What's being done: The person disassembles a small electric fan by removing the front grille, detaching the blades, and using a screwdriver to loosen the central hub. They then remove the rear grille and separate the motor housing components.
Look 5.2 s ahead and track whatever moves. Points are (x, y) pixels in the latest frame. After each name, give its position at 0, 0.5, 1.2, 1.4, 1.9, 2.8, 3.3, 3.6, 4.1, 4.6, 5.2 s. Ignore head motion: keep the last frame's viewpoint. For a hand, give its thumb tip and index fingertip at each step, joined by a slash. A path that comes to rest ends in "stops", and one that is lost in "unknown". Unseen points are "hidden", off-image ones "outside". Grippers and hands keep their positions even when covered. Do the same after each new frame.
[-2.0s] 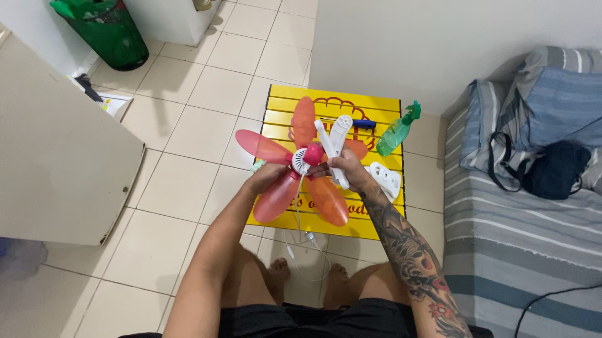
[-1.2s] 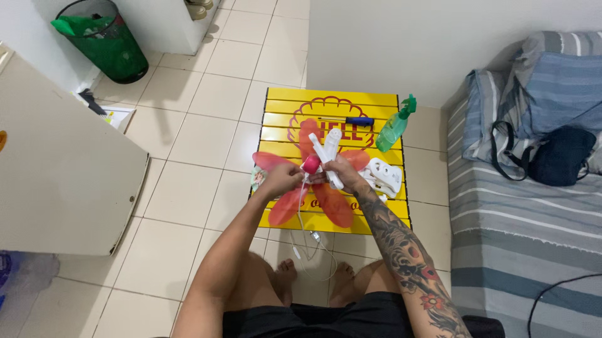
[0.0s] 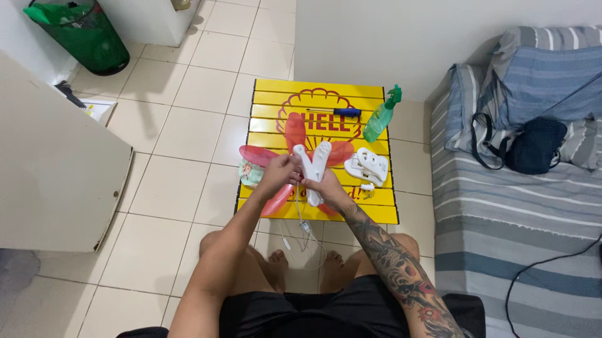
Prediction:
white curved plastic fan arm half: (306, 167) (300, 173) (293, 167) (291, 181) (299, 178) (298, 165) (306, 178) (303, 181) (299, 178) stops
white curved plastic fan arm half: (319, 167) (320, 173) (320, 176) (320, 177) (311, 180) (315, 173) (315, 175) (312, 178) (314, 175) (313, 174) (307, 176)
left hand: (297, 157)/(300, 163) (295, 162)/(299, 159) (283, 162)/(282, 147) (287, 167)/(286, 150) (301, 182)/(302, 152) (298, 183)/(303, 170) (299, 173)/(296, 151) (306, 175)/(302, 156) (296, 164)/(296, 155) (302, 169)/(300, 157) (302, 171)/(303, 154)
right hand: (304, 182)/(303, 171) (324, 169)/(308, 171) (322, 175)/(319, 156) (319, 180)/(319, 160) (307, 188)/(309, 165) (318, 166)/(308, 167) (312, 176)/(310, 160) (309, 182)/(307, 163) (318, 170)/(317, 157) (323, 176)/(309, 162) (304, 184)/(305, 176)

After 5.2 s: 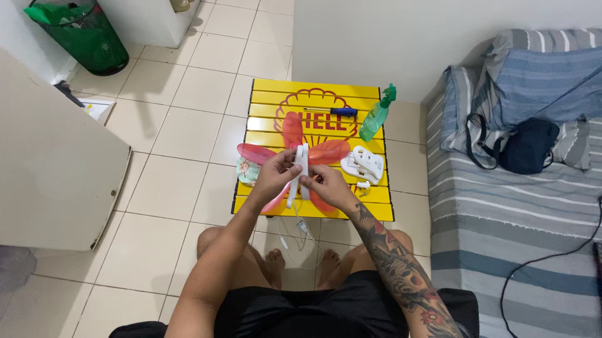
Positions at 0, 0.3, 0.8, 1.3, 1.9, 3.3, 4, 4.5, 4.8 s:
white curved plastic fan arm half: (296, 175) (294, 175) (297, 175) (299, 176) (294, 167) (298, 157) (303, 157) (304, 159) (300, 163)
white curved plastic fan arm half: (305, 172) (303, 170) (306, 171) (308, 172) (313, 165) (314, 165) (312, 160) (313, 162) (310, 165)
left hand: (300, 167)/(301, 151) (296, 166)/(298, 151) (297, 165)/(299, 153) (300, 166)/(300, 153) (283, 152)/(281, 151) (286, 164)/(294, 167) (298, 171)/(303, 171) (302, 171)/(303, 172) (304, 179)/(304, 171)
right hand: (301, 180)/(302, 173) (299, 182)/(303, 170) (306, 175)/(301, 177) (310, 169)/(302, 179) (322, 163)/(308, 170) (323, 159)/(312, 157) (314, 161)/(311, 154) (316, 158)/(310, 157) (312, 165)/(308, 158)

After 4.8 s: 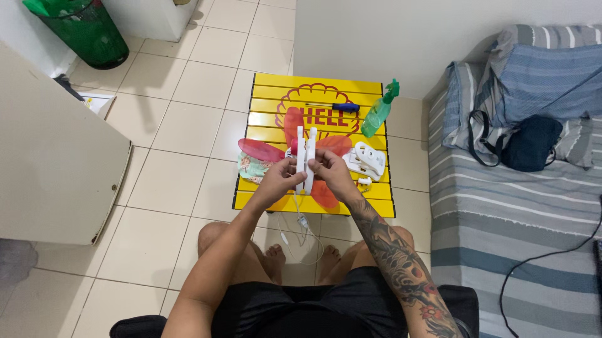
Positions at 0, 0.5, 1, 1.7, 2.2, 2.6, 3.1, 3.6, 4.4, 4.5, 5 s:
white curved plastic fan arm half: (300, 159) (299, 163) (299, 164) (295, 177) (297, 169) (300, 183) (302, 184) (313, 185) (334, 190) (333, 191) (329, 195)
white curved plastic fan arm half: (310, 161) (308, 164) (311, 164) (304, 174) (306, 169) (307, 184) (312, 184) (323, 186) (343, 190) (342, 190) (337, 196)
left hand: (304, 174)/(305, 167) (301, 182)/(301, 167) (302, 179)/(304, 172) (297, 165)/(304, 173) (294, 157)/(301, 186) (305, 179)/(305, 169) (308, 173)/(309, 174) (319, 176)/(322, 176) (344, 182)/(342, 182) (343, 182)/(341, 183) (338, 186)/(336, 188)
right hand: (312, 161)/(308, 154) (308, 171)/(304, 160) (315, 162)/(308, 161) (316, 178)/(312, 153) (303, 186)/(303, 165) (303, 188)/(299, 177) (309, 186)/(305, 180) (326, 179)/(320, 177) (364, 182)/(361, 175) stops

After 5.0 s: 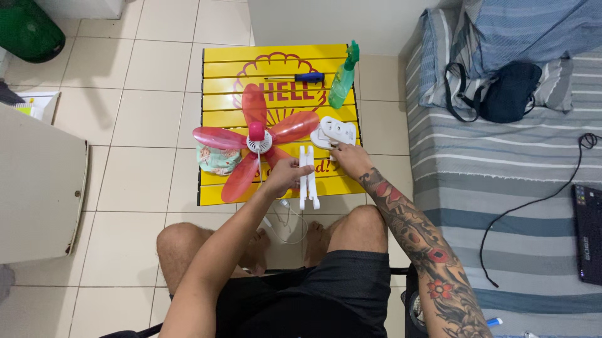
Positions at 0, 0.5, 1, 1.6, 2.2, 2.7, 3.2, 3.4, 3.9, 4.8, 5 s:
white curved plastic fan arm half: (303, 177) (300, 176) (299, 176) (293, 176) (292, 176) (292, 177) (292, 177) (291, 177) (289, 181) (256, 174) (256, 175)
white curved plastic fan arm half: (311, 177) (309, 176) (308, 176) (302, 176) (301, 176) (301, 177) (300, 177) (300, 177) (298, 181) (265, 173) (266, 173)
left hand: (311, 167)/(310, 168) (308, 166)/(307, 168) (307, 167)/(305, 167) (301, 167)/(300, 162) (300, 166)/(299, 162) (301, 167)/(299, 162) (300, 167)/(299, 163) (299, 168)/(297, 163) (297, 172)/(297, 167) (263, 165)/(264, 160) (263, 165)/(263, 159)
right hand: (338, 159)/(335, 154) (338, 160)/(336, 153) (336, 159)/(335, 155) (326, 155)/(327, 147) (338, 163)/(338, 152) (341, 162)/(339, 152) (337, 169)/(335, 165) (337, 167)/(337, 165) (331, 169)/(331, 166) (269, 154)/(271, 152) (267, 153)/(270, 153)

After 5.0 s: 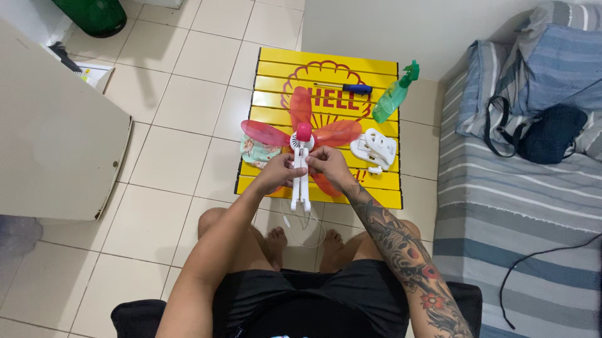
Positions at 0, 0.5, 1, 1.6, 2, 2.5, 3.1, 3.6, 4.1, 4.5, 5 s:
left hand: (305, 169)/(304, 163) (301, 169)/(294, 158) (305, 169)/(296, 153) (303, 165)/(301, 160) (303, 164)/(302, 161) (305, 165)/(302, 158) (302, 161)/(304, 158) (300, 156)/(304, 163) (299, 155)/(304, 163) (299, 157)/(304, 162) (292, 156)/(301, 160)

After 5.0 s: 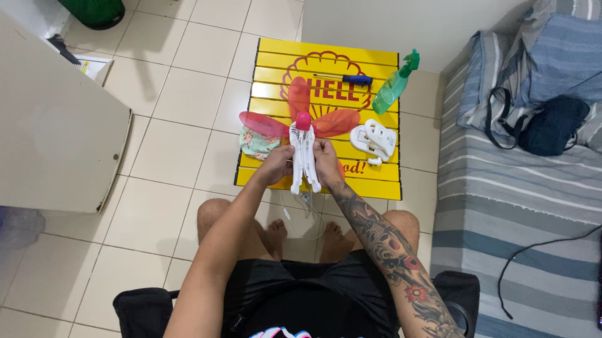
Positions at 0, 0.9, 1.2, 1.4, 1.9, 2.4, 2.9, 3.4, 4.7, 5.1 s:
left hand: (293, 146)/(302, 150) (298, 146)/(305, 147) (298, 147)/(305, 150) (299, 147)/(306, 150) (299, 147)/(300, 148) (299, 145)/(303, 152) (297, 143)/(299, 160) (296, 145)/(303, 155) (313, 151)/(303, 141) (311, 142)/(299, 146)

